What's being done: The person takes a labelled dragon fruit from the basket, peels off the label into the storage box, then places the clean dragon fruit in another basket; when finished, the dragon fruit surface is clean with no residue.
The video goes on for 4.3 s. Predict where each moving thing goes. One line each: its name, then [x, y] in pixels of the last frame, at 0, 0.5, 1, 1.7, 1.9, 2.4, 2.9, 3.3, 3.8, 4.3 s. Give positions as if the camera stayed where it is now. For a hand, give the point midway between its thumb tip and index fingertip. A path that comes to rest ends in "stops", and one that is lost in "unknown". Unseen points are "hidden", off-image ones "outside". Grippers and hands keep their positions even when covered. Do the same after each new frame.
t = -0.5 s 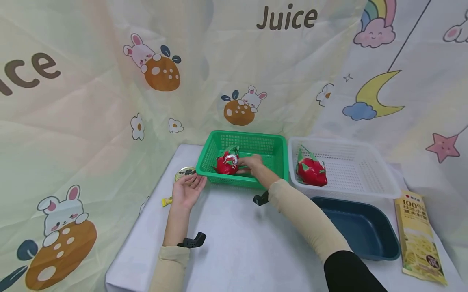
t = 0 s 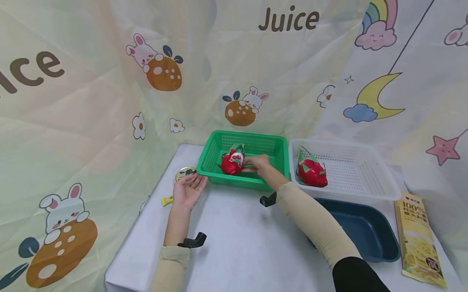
red dragon fruit with green leaves: [232, 162] [236, 160] [239, 157] [246, 163] [248, 165] [256, 176] [265, 190] [268, 205] [265, 218] [263, 227]
round red and white fruit label: [237, 157] [241, 154] [246, 152] [254, 158] [256, 162] [266, 173] [276, 189] [280, 204] [275, 219] [272, 229]
right hand: [246, 160] [250, 155] [254, 154] [261, 158] [264, 160] [273, 169] [284, 183] [288, 198] [283, 211] [281, 219]

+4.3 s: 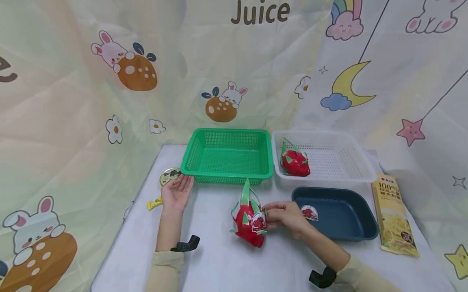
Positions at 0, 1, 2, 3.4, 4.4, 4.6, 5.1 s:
round red and white fruit label: [259, 222] [254, 215] [255, 213] [246, 222] stops
left hand: [180, 176] [181, 176] [222, 184] [239, 195] stops
right hand: [267, 212] [264, 216] [269, 199] [255, 213] stops

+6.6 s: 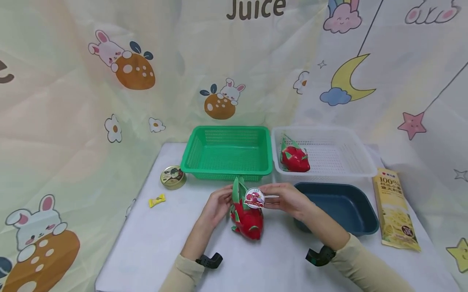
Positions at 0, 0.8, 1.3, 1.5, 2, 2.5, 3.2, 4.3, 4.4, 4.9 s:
round red and white fruit label: [254, 198] [273, 195] [297, 196] [305, 199] [316, 204] [321, 209] stops
right hand: [262, 191] [283, 185] [306, 186] [313, 189] [324, 194] [329, 199] [333, 200] [332, 200] [329, 200] [299, 189]

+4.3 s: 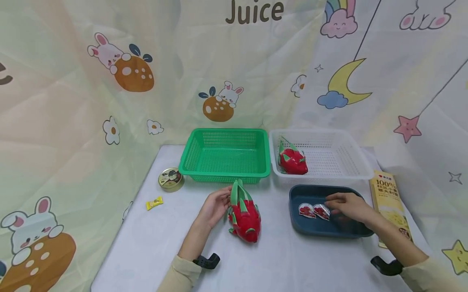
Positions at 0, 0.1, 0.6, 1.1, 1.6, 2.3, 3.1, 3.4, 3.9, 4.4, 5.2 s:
red dragon fruit with green leaves: [245, 218] [245, 218] [245, 218] [246, 219] [246, 219] [248, 219] [248, 218] [250, 221] [269, 221] [296, 191] [326, 156]
left hand: [232, 189] [232, 190] [233, 190] [234, 190] [235, 190] [237, 190] [236, 186] [236, 187] [243, 186] [249, 186] [268, 186]
right hand: [330, 202] [327, 202] [296, 191] [271, 197] [262, 206] [262, 208] [263, 207] [265, 209] [281, 209] [311, 183] [342, 149]

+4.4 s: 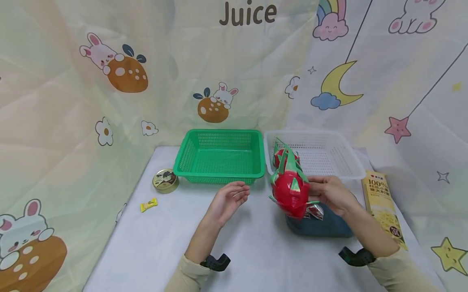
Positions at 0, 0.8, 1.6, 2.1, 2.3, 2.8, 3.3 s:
red dragon fruit with green leaves: [290, 191] [320, 156] [320, 158] [316, 160] [314, 161] [310, 162] [310, 161]
left hand: [244, 186] [262, 186] [270, 179] [271, 177] [272, 176] [270, 175] [268, 179]
right hand: [305, 183] [335, 149] [336, 150] [330, 152] [328, 154] [325, 154] [326, 148]

